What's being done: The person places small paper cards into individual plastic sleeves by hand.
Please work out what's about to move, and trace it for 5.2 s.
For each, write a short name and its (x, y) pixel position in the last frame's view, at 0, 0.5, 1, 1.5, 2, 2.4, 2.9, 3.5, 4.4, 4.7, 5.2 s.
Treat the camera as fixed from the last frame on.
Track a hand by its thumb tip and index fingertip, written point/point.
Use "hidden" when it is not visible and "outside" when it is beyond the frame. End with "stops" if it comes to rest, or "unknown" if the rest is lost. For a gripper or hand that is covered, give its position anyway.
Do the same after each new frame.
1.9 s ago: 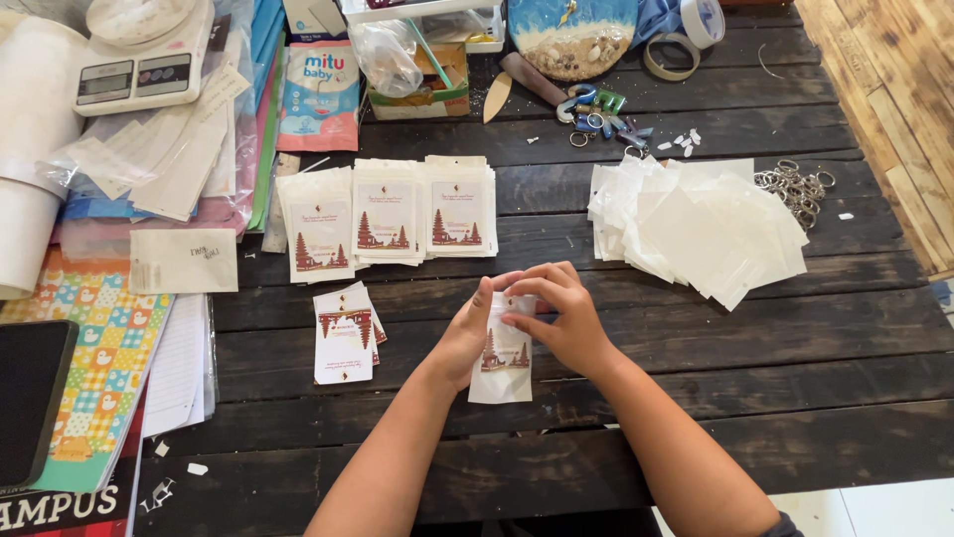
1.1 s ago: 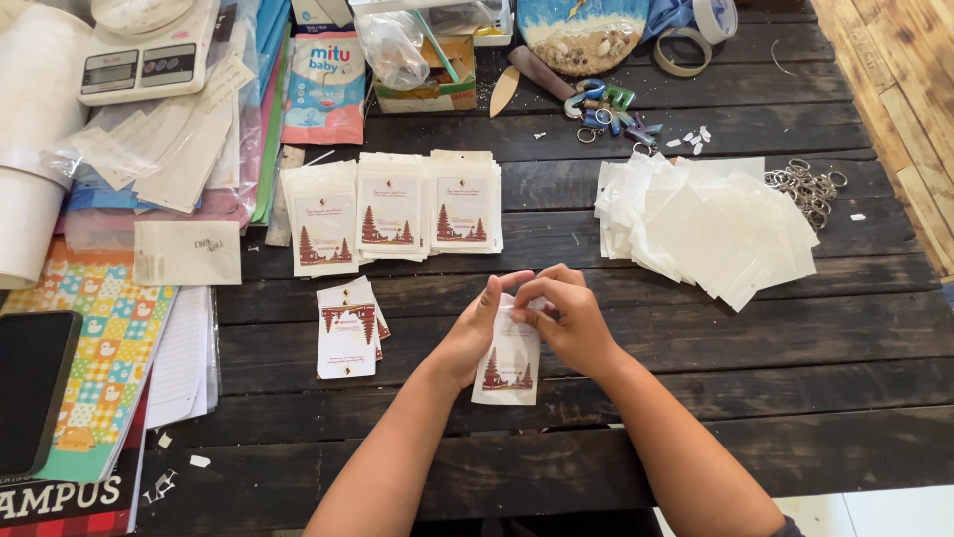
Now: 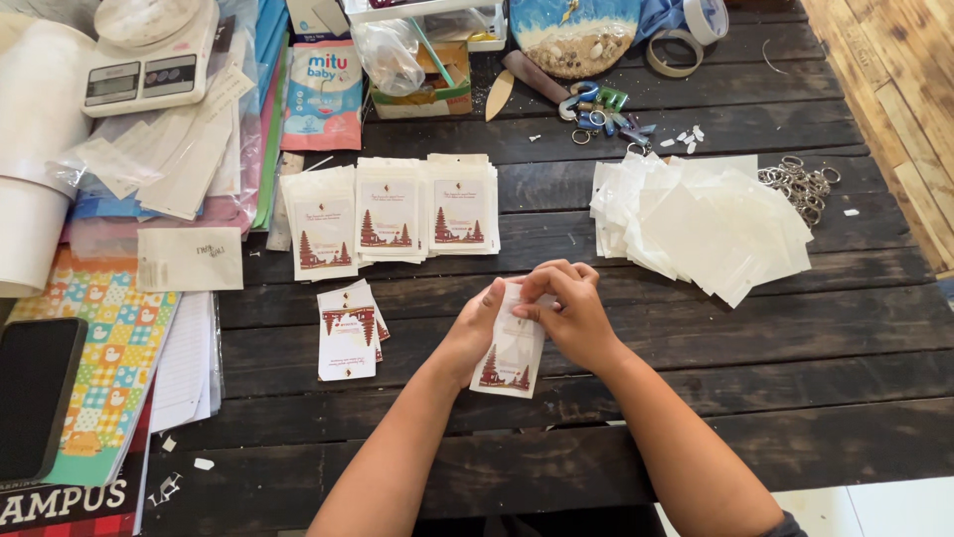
clear plastic sleeve with white backing: (508, 340) (524, 324) (529, 329) (523, 334) (530, 327) (507, 313) (506, 314) (505, 177) (463, 206) stops
paper card with brown temple print: (508, 352) (526, 336) (530, 339) (524, 344) (531, 336) (508, 324) (506, 325) (501, 188) (463, 217) stops
left hand: (507, 277)/(535, 290) (518, 287)/(525, 298) (534, 306)/(528, 311) (527, 301)/(518, 297) (509, 288)/(521, 292) (491, 272)/(500, 281) (482, 271)/(463, 273) (462, 281)/(452, 250) (481, 289)/(471, 248) (487, 291)/(474, 249) (474, 290)/(460, 245)
right hand: (512, 310)/(528, 297) (532, 277)/(532, 284) (520, 292)/(535, 292) (526, 282)/(532, 300) (548, 267)/(546, 300) (526, 308)/(526, 275) (523, 311)/(528, 299) (527, 185)/(532, 170) (482, 194)/(489, 183) (488, 191)/(493, 185) (476, 222)/(471, 219)

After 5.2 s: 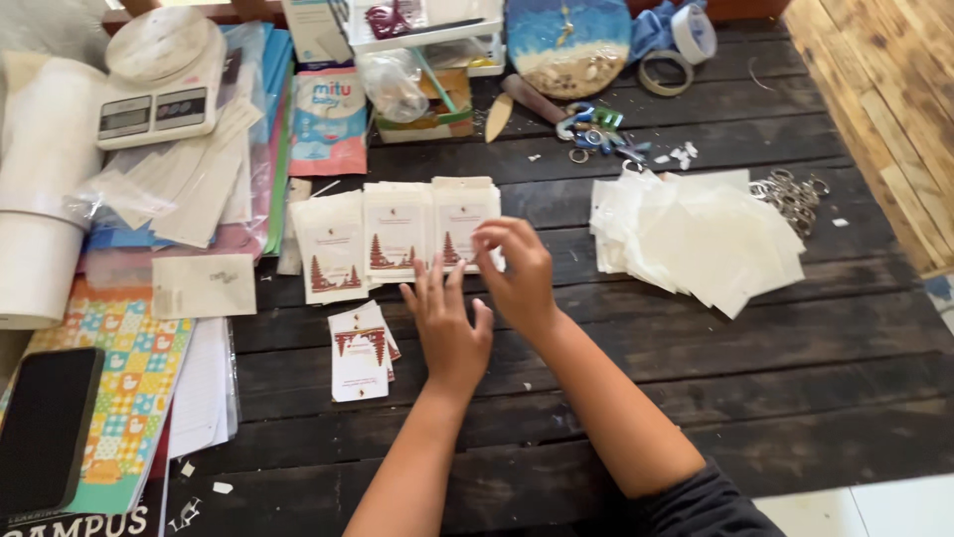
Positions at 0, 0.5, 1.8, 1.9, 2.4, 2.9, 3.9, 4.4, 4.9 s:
clear plastic sleeve with white backing: hidden hidden (689, 244) (695, 241) (594, 342) (532, 357) (518, 378) stops
left hand: (479, 306)/(464, 263) (473, 307)/(461, 267) (677, 274)/(702, 253) (680, 265)/(706, 244) (557, 322)/(558, 310) (513, 344)/(501, 316) (462, 337)/(470, 320) (377, 408)/(337, 380) (378, 406)/(366, 393)
right hand: (479, 243)/(475, 240) (707, 255)/(710, 243) (715, 242)/(727, 233) (729, 234)/(731, 229) (634, 292)/(619, 263) (544, 316)/(543, 306) (553, 307)/(542, 301) (555, 306)/(544, 306) (498, 336)/(476, 333)

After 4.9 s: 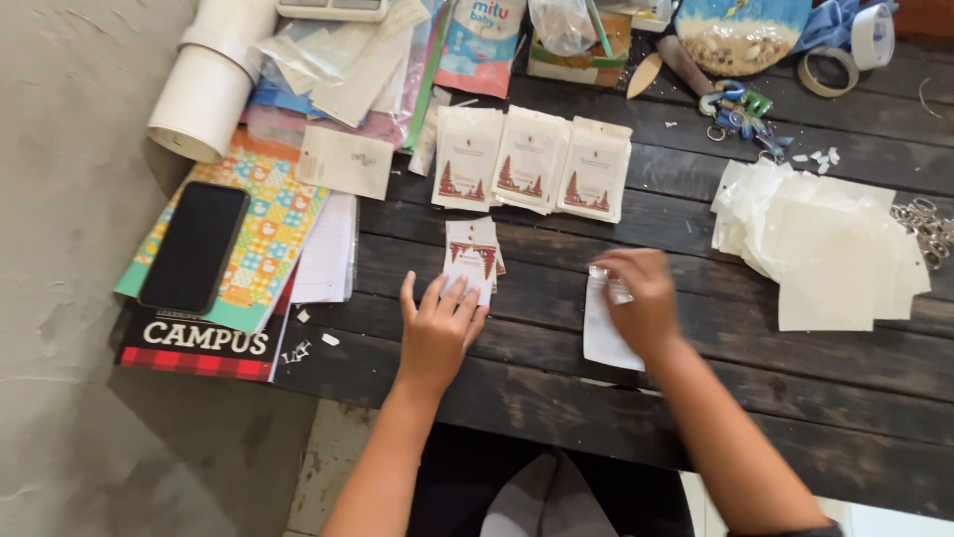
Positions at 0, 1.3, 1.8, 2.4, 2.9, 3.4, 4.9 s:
paper card with brown temple print: (468, 273) (619, 281) (629, 258) (631, 255) (633, 255) (642, 261) (651, 303)
left hand: (485, 306)/(478, 291) (604, 259)/(634, 237) (599, 249)/(616, 246) (604, 250)/(622, 246) (617, 253)/(622, 247) (622, 250)/(625, 248) (636, 266)/(634, 264)
right hand: (610, 274)/(594, 265) (638, 285)/(635, 239) (647, 253)/(652, 224) (652, 252)/(669, 230) (656, 246)/(678, 236) (668, 239)/(674, 230) (639, 272)/(646, 257)

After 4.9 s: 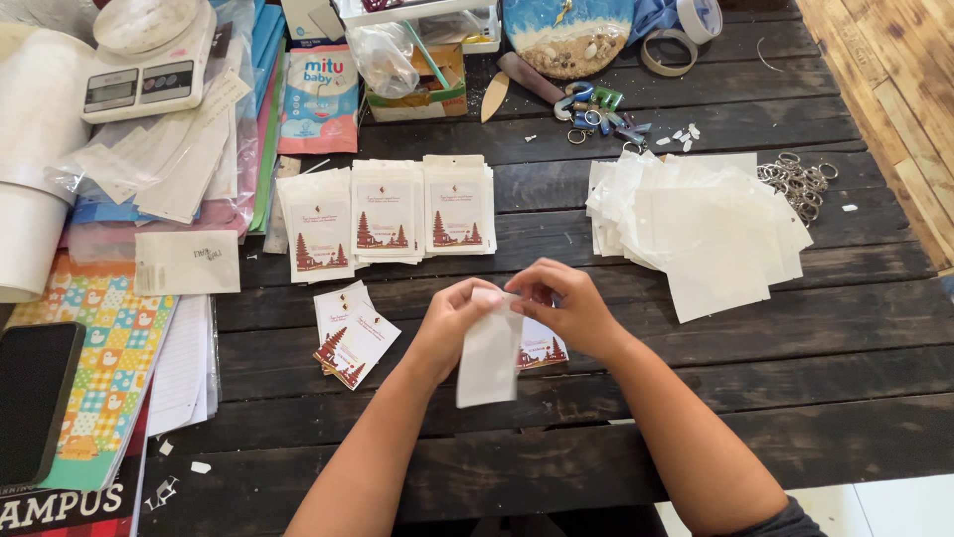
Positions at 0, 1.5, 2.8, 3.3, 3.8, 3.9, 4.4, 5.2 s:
clear plastic sleeve with white backing: (490, 349) (492, 340) (495, 343) (478, 315) (485, 317) (487, 320) (495, 335) (495, 341)
paper card with brown temple print: (538, 334) (538, 334) (538, 334) (538, 334) (544, 316) (547, 315) (556, 246) (554, 268)
left hand: (503, 300)/(504, 297) (472, 275)/(518, 281) (509, 308)/(534, 295) (461, 281)/(497, 258) (455, 281)/(500, 251) (457, 282)/(502, 253) (481, 289)/(530, 279) (489, 294)/(530, 282)
right hand: (510, 305)/(512, 287) (501, 310)/(508, 310) (511, 327)/(520, 326) (545, 290)/(544, 269) (551, 323)/(549, 284) (554, 308)/(549, 277) (584, 238)/(600, 228) (576, 253)/(593, 241)

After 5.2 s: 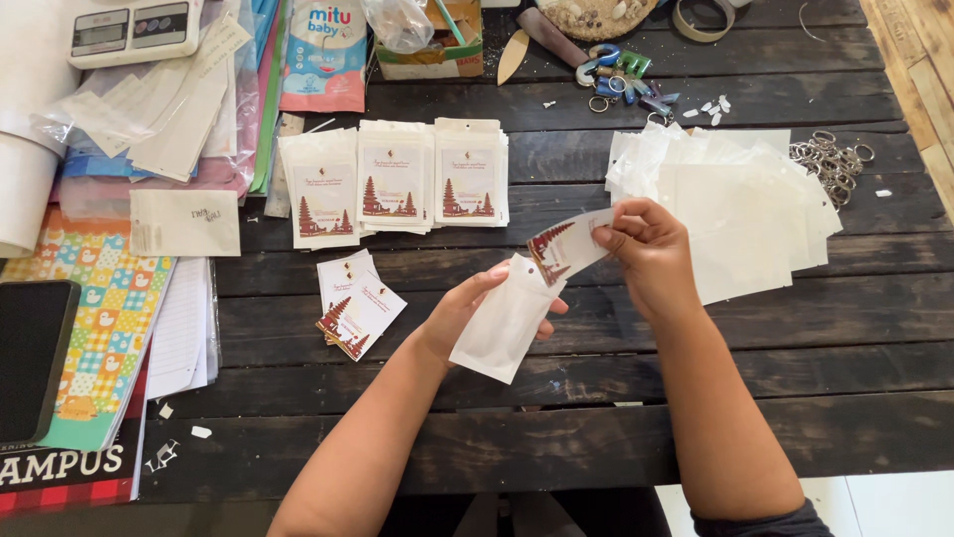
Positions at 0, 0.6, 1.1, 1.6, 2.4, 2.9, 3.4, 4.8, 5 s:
clear plastic sleeve with white backing: (507, 319) (507, 320) (507, 320) (506, 322) (509, 331) (510, 336) (513, 334) (511, 355) (511, 355)
paper card with brown temple print: (572, 246) (574, 261) (576, 264) (576, 266) (559, 276) (546, 270) (548, 269) (536, 282) (536, 278)
left hand: (504, 271)/(547, 259) (508, 278)/(549, 268) (507, 277)/(551, 267) (508, 271)/(551, 262) (515, 279)/(560, 285) (506, 277)/(556, 275) (500, 257)/(562, 294) (524, 272)/(558, 278) (523, 273)/(556, 281)
right hand: (596, 231)/(615, 218) (590, 239)/(608, 228) (593, 242)/(608, 231) (591, 244)/(606, 235) (567, 254)/(574, 235) (547, 269)/(558, 223) (549, 265)/(564, 229) (540, 269)/(543, 248) (537, 287)/(542, 242)

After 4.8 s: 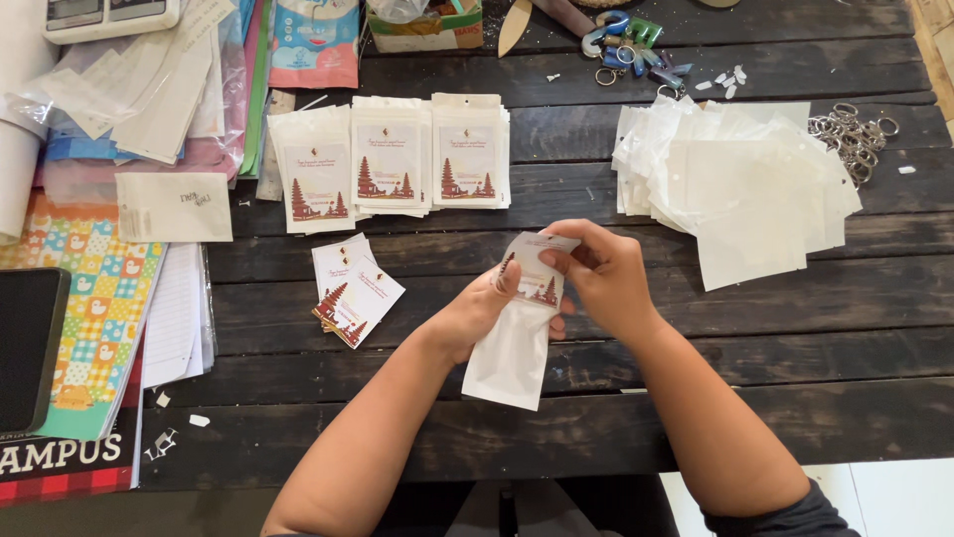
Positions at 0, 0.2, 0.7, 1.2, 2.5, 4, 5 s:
clear plastic sleeve with white backing: (511, 346) (511, 346) (515, 346) (518, 349) (526, 341) (535, 327) (501, 350)
paper card with brown temple print: (537, 272) (537, 268) (538, 274) (544, 276) (542, 280) (567, 262) (553, 290)
left hand: (525, 260)/(560, 265) (524, 261)/(558, 269) (515, 267)/(558, 270) (516, 270)/(558, 266) (493, 244)/(574, 299) (527, 264)/(543, 267) (515, 281)/(552, 286)
right hand: (542, 256)/(545, 234) (539, 275)/(544, 228) (535, 278)/(546, 241) (545, 279)/(546, 253) (549, 271)/(547, 250) (545, 266)/(556, 241) (547, 293)/(549, 282)

